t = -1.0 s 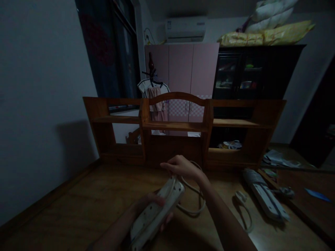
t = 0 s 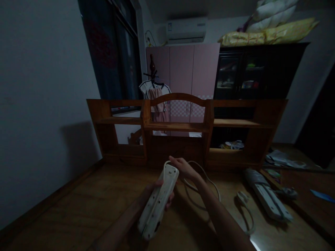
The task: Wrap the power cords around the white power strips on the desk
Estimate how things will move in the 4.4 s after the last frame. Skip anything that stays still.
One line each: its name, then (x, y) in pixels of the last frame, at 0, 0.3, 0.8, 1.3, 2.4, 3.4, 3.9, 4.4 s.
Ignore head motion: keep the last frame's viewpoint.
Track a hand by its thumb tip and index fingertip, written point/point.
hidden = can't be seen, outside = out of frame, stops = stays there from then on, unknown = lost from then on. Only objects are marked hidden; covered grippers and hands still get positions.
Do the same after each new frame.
white power strip with cord: (159, 201) (159, 199) (160, 201) (160, 194) (163, 198) (158, 182) (156, 184) (167, 213)
left hand: (163, 180)/(174, 187) (166, 179)/(173, 191) (165, 180)/(173, 194) (164, 175)/(172, 184) (173, 182)/(176, 178) (160, 170)/(164, 175) (160, 170)/(160, 172) (183, 199)/(184, 188)
right hand: (172, 157)/(172, 168) (175, 155)/(179, 164) (172, 159)/(173, 170) (167, 168)/(168, 170) (168, 166)/(167, 168) (176, 166)/(179, 169) (166, 168)/(170, 173) (164, 175)/(172, 177)

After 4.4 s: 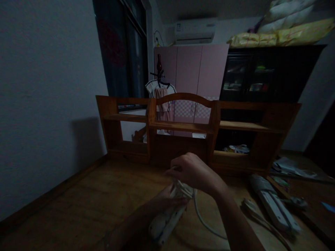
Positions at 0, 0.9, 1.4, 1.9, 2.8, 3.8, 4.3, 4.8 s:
white power strip with cord: (170, 213) (171, 210) (159, 192) (158, 182) (152, 177) (166, 232) (180, 228) (171, 207)
left hand: (186, 199)/(187, 189) (181, 191)/(186, 197) (159, 164)/(170, 189) (166, 169)/(167, 175) (157, 165)/(157, 164) unknown
right hand: (168, 173)/(176, 177) (180, 166)/(182, 165) (176, 168)/(176, 174) (178, 168)/(174, 169) (180, 169)/(180, 174) (176, 202)/(179, 213) (173, 170)/(176, 171) (179, 168)/(184, 171)

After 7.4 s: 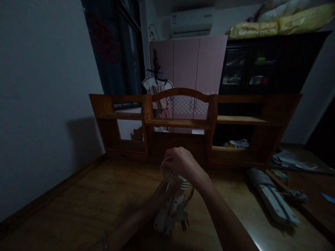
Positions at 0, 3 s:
white power strip with cord: (172, 204) (163, 184)
right hand: (164, 165)/(166, 164) (179, 177)/(176, 178)

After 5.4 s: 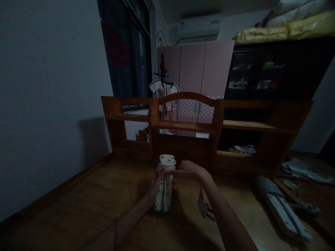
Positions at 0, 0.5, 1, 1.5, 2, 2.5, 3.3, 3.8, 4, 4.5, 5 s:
white power strip with cord: (165, 183) (165, 182) (165, 180) (166, 179) (166, 178) (168, 177) (170, 173) (171, 174) (170, 173) (166, 170) (161, 175)
left hand: (164, 170)/(169, 172) (159, 167)/(172, 176) (163, 169)/(172, 175) (170, 176)/(173, 180) (170, 180)/(172, 180) (173, 183)/(172, 177) (165, 177)/(165, 160) (166, 180)/(171, 164) (166, 180)/(168, 162) (172, 177)/(167, 161) (164, 171)/(167, 170)
right hand: (170, 173)/(181, 178) (169, 169)/(180, 174) (169, 164)/(178, 170) (171, 163)/(181, 169) (170, 164)/(180, 172) (175, 169)/(179, 168) (185, 166)/(185, 169) (186, 167)/(186, 171) (184, 168)/(184, 171) (176, 172)/(183, 170) (173, 165)/(184, 169)

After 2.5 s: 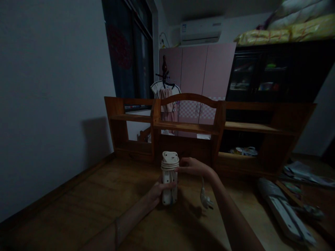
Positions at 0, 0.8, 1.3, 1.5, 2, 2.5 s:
white power strip with cord: (170, 178) (171, 174) (173, 175) (171, 173) (168, 170) (163, 175)
left hand: (175, 184)/(174, 178) (166, 177)/(167, 161) (168, 180)/(173, 165) (168, 180)/(170, 162) (174, 177)/(168, 161) (166, 172)/(168, 171)
right hand: (177, 170)/(181, 169) (187, 166)/(186, 170) (188, 168)/(187, 172) (186, 169)/(186, 171) (178, 172)/(184, 171) (175, 165)/(186, 169)

